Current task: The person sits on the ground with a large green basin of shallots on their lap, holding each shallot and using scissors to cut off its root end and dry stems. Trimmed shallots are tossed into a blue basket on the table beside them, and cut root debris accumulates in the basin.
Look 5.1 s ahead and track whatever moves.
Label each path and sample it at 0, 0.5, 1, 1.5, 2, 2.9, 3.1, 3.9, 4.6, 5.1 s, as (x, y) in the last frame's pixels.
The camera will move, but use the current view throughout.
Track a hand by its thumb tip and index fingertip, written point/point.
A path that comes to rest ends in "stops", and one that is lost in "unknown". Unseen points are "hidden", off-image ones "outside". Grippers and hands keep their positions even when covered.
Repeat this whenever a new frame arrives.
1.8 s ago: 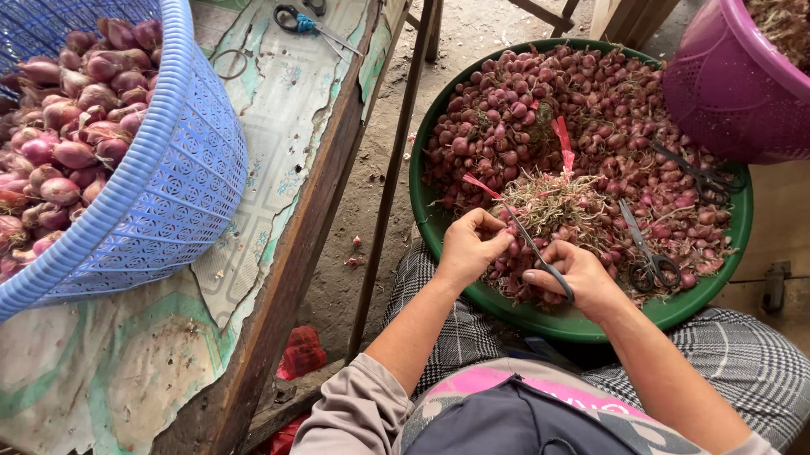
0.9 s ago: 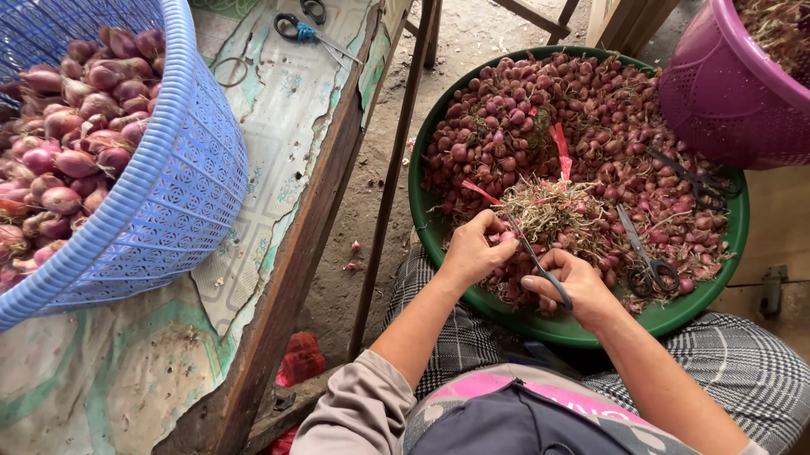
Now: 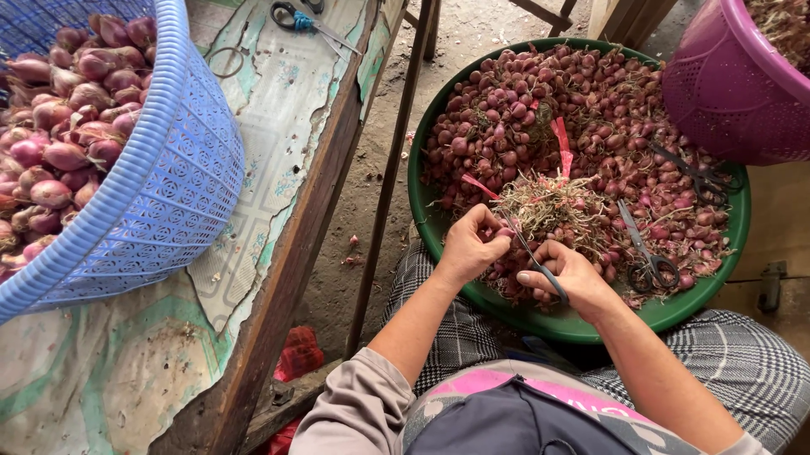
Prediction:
dark-handled scissors: (534, 262) (546, 263) (550, 285) (550, 270) (541, 286) (537, 286) (540, 281) (555, 290) (563, 281) (538, 273)
handful of trimmed shallots: (502, 234) (491, 234) (480, 234) hidden hidden hidden hidden hidden hidden hidden
left hand: (510, 236)/(497, 234) (507, 214)/(499, 215) (503, 235)/(495, 237) (480, 227)/(486, 217) (501, 248)/(496, 246) (504, 261)/(497, 256) (498, 257)/(493, 253) (503, 252)/(502, 247) (502, 222)/(499, 212) (506, 246)/(501, 243)
right hand: (522, 276)/(534, 266) (534, 276)/(544, 267) (536, 301)/(548, 291) (535, 280)/(545, 271) (530, 303)/(541, 292) (528, 303)/(540, 289) (528, 295)/(542, 283) (544, 308)/(557, 294) (551, 299)/(562, 289) (526, 289)/(538, 279)

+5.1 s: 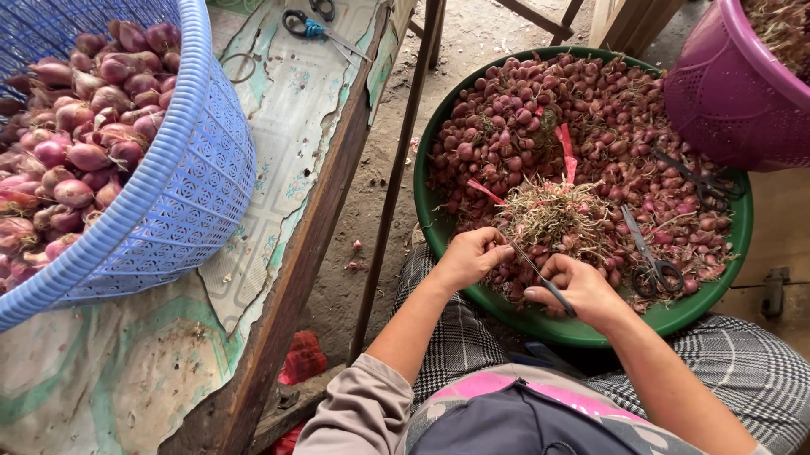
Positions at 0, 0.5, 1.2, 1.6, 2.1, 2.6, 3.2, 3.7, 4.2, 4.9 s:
dark-handled scissors: (542, 278) (564, 287) (548, 282) (567, 291) (539, 289) (543, 256) (467, 176) (585, 192) (599, 183) (630, 179)
shallot bunch with dry stems and red tie: (552, 233) (553, 232) (553, 232) (552, 232) (551, 232) (542, 237) (542, 237) (542, 237) (542, 237) (575, 221)
handful of trimmed shallots: hidden hidden (485, 260) (488, 262) (492, 265) (497, 245) (201, 17) hidden hidden hidden
left hand: (510, 250)/(505, 248) (501, 246)/(500, 231) (501, 259)/(501, 255) (507, 260)/(499, 250) (508, 270)/(502, 267) (515, 244)/(512, 240) (277, 74)/(266, 38) (230, 24)/(236, 23) (419, 143)/(413, 109) (528, 228)/(542, 192)
right hand: (530, 294)/(542, 284) (553, 307)/(564, 296) (535, 296)/(550, 287) (555, 307)/(566, 296) (531, 310)/(545, 296) (515, 267)/(516, 233) (444, 192)/(443, 146) (560, 207)/(569, 179) (569, 208)/(599, 178) (596, 198)/(602, 179)

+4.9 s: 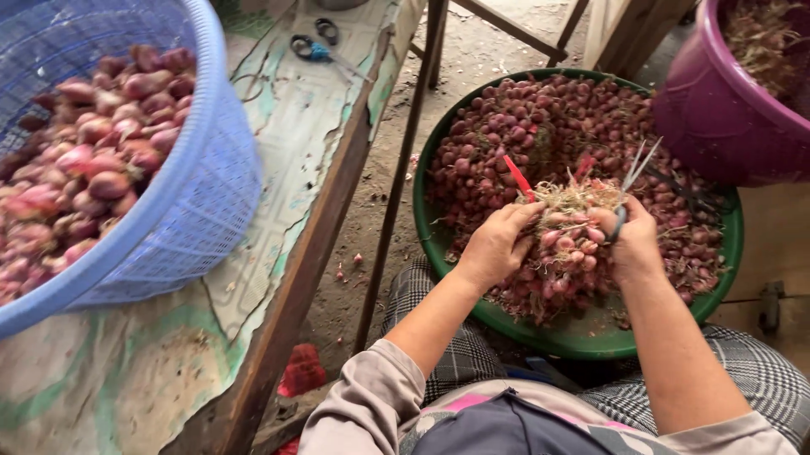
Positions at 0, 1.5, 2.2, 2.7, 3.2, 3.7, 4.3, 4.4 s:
dark-handled scissors: (624, 193) (556, 265) (567, 313) (546, 300) (576, 317) (558, 309) (590, 288) (587, 295)
shallot bunch with dry stems and red tie: (570, 234) (547, 242) stops
left hand: (525, 241)/(538, 206) (516, 236)/(510, 233) (507, 259)/(500, 255) (511, 270)/(511, 273) (517, 276)/(506, 261) (516, 287)/(512, 281) (539, 233)/(532, 224) (530, 237)/(523, 238)
right hand: (592, 212)/(597, 194) (544, 277)/(559, 274) (557, 332)/(568, 317) (536, 314)/(550, 305) (568, 337)/(578, 321) (546, 325)/(561, 315) (574, 296)/(585, 292) (574, 305)/(585, 302)

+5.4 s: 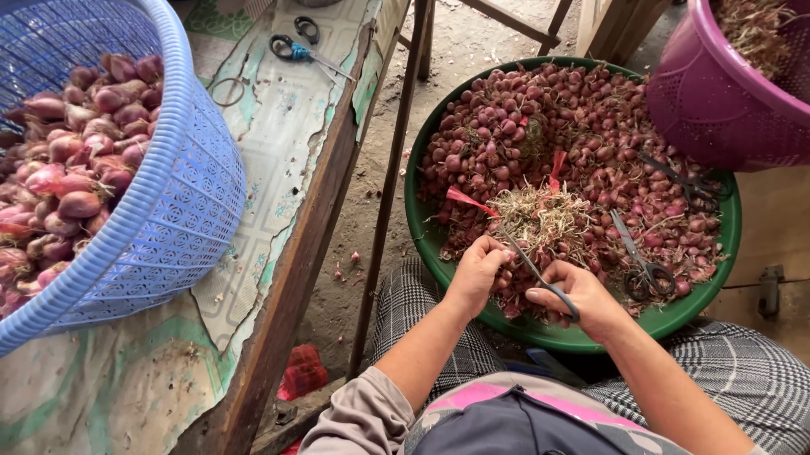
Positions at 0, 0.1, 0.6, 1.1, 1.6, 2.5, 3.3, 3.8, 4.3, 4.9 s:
dark-handled scissors: (542, 281) (555, 281) (577, 278) (582, 285) (577, 301) (594, 293) (574, 301) (568, 302) (561, 288) (578, 296)
handful of trimmed shallots: hidden hidden hidden hidden hidden hidden (502, 275) (510, 272) (519, 269) (513, 261)
left hand: (506, 251)/(503, 254) (500, 252)/(499, 252) (514, 252)/(509, 236) (546, 251)/(534, 244) (515, 245)/(517, 253) (541, 266)/(529, 256) (528, 277)/(520, 275) (522, 269)/(512, 262) (533, 274)/(531, 273) (507, 251)/(505, 264)
right hand: (533, 292)/(543, 288) (543, 291)/(553, 286) (566, 289)/(579, 284) (568, 295)/(579, 292) (566, 320)/(576, 312) (584, 310)/(594, 302) (565, 320)/(578, 308) (555, 319)/(567, 306) (552, 305)/(560, 293) (565, 311)/(572, 300)

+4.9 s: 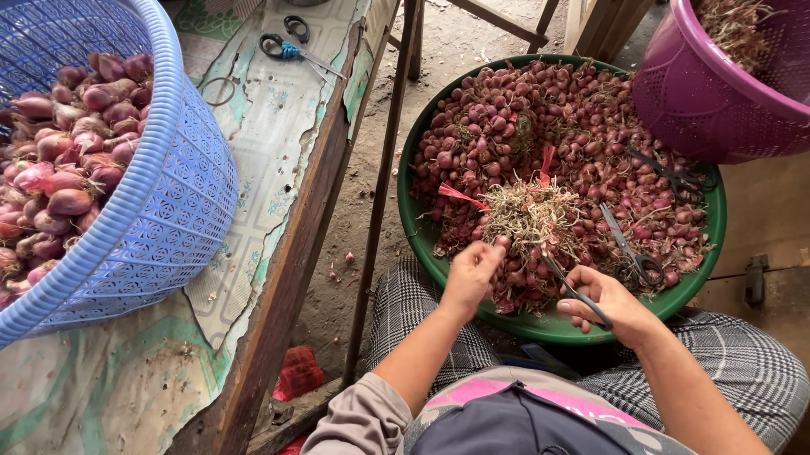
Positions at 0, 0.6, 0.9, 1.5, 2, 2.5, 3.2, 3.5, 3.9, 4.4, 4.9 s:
dark-handled scissors: (571, 289) (549, 278) (538, 270) (534, 268) (477, 208) (506, 150) (619, 189) (591, 224) (623, 293) (585, 300) (563, 302)
shallot bunch with dry stems and red tie: (530, 233) (529, 233) (526, 227) (524, 231) (524, 231) (524, 231) (564, 219) (551, 235) stops
handful of trimmed shallots: (506, 257) (500, 248) (497, 244) (506, 245) (423, 208) hidden hidden hidden hidden hidden hidden
left hand: (500, 247)/(498, 260) (502, 236)/(500, 241) (509, 249)/(500, 240) (506, 244)/(510, 242) (444, 189)/(433, 186) (175, 75)/(11, 22) (525, 234)/(520, 194) (525, 251)/(526, 209) (521, 257)/(523, 237) (519, 245)/(524, 234) (534, 264)/(528, 259)
right hand: (558, 305)/(565, 294) (539, 292)/(549, 287) (524, 282)/(537, 271) (521, 275)/(525, 247) (461, 222)/(452, 183) (496, 179)/(509, 143) (589, 222)/(588, 188) (568, 239)/(583, 201) (601, 303)/(609, 280) (574, 325)/(589, 293) (552, 320)/(554, 302)

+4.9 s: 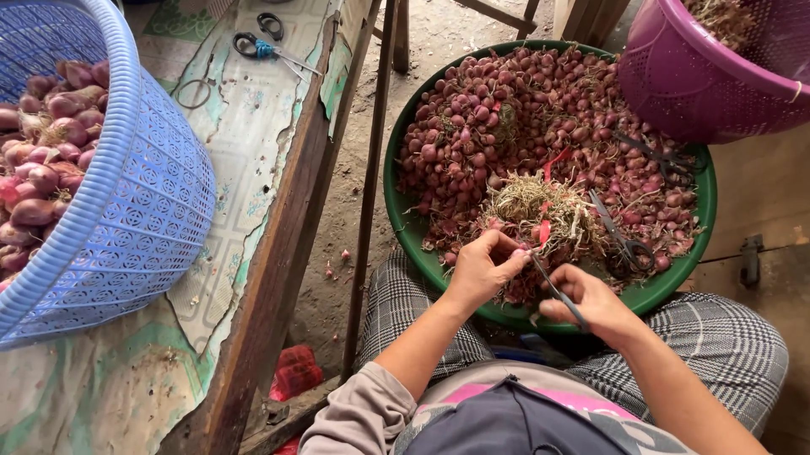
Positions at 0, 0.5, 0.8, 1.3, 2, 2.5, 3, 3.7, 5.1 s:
dark-handled scissors: (557, 291) (563, 288) (554, 285) (538, 269) (552, 288) (563, 287) (591, 302) (597, 280) (570, 275)
handful of trimmed shallots: (519, 255) (491, 233) (491, 232) (508, 245) (505, 247) (509, 246) (513, 245) hidden (519, 243)
left hand: (526, 254)/(520, 249) (497, 230)/(490, 221) (502, 233)/(493, 221) (505, 235)/(507, 244) (512, 252)/(501, 243) (505, 243)/(502, 248) (530, 248)/(519, 242) (524, 247)/(520, 247) (536, 247)/(532, 247)
right hand: (546, 308)/(549, 291) (550, 304)/(555, 293) (546, 305)/(552, 295) (527, 286)/(536, 274) (544, 307)/(549, 302) (549, 300)/(556, 288) (581, 321)/(583, 310) (580, 298)/(581, 280) (560, 292)/(568, 282)

